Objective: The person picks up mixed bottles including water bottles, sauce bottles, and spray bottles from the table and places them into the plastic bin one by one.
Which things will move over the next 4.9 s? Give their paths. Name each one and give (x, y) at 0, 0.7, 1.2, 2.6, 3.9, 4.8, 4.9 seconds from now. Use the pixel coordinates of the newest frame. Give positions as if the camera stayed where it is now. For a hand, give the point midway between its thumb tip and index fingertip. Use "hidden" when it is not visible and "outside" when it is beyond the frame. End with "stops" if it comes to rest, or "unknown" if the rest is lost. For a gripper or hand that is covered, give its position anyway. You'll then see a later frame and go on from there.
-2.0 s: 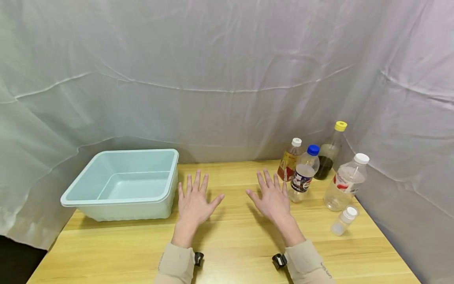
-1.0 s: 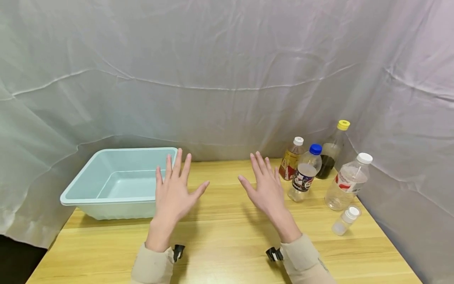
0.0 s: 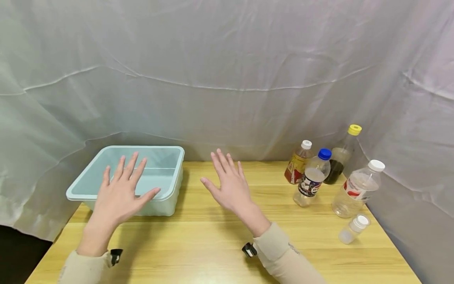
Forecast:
light blue plastic bin: (129, 181) (129, 181) (129, 181) (147, 181) (199, 183) (220, 187) (221, 186)
right hand: (208, 165) (177, 178) (167, 178) (184, 181) (241, 186) (266, 188) (266, 189)

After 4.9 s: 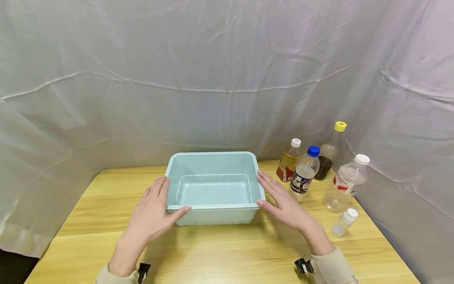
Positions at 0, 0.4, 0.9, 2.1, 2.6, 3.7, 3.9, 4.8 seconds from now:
small clear bottle with white cap: (344, 223) (344, 223) (344, 223) (344, 223) (343, 223) (331, 214) (327, 209) (299, 179)
right hand: (259, 188) (265, 188) (300, 186) (344, 207) (346, 213) (338, 204) (333, 200) (307, 171)

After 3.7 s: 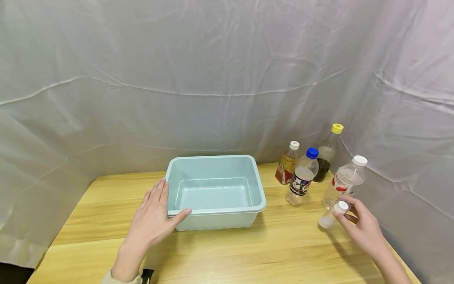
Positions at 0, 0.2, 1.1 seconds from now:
small clear bottle with white cap: (333, 215) (328, 210) (301, 181)
right hand: (338, 206) (333, 201) (307, 173)

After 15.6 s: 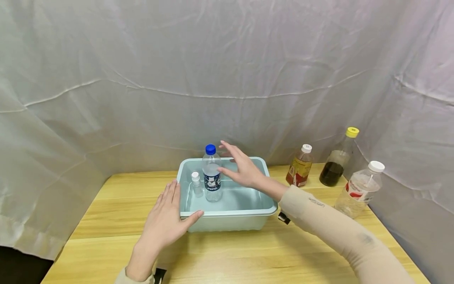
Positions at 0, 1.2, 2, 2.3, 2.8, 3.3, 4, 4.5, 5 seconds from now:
tea bottle with red and yellow label: (299, 166) (299, 166) (299, 166) (299, 166) (299, 166) (300, 167) (300, 167) (301, 164) (302, 157)
right hand: (220, 155) (271, 155) (309, 156) (310, 157) (307, 158) (307, 161) (307, 162) (310, 159) (311, 154)

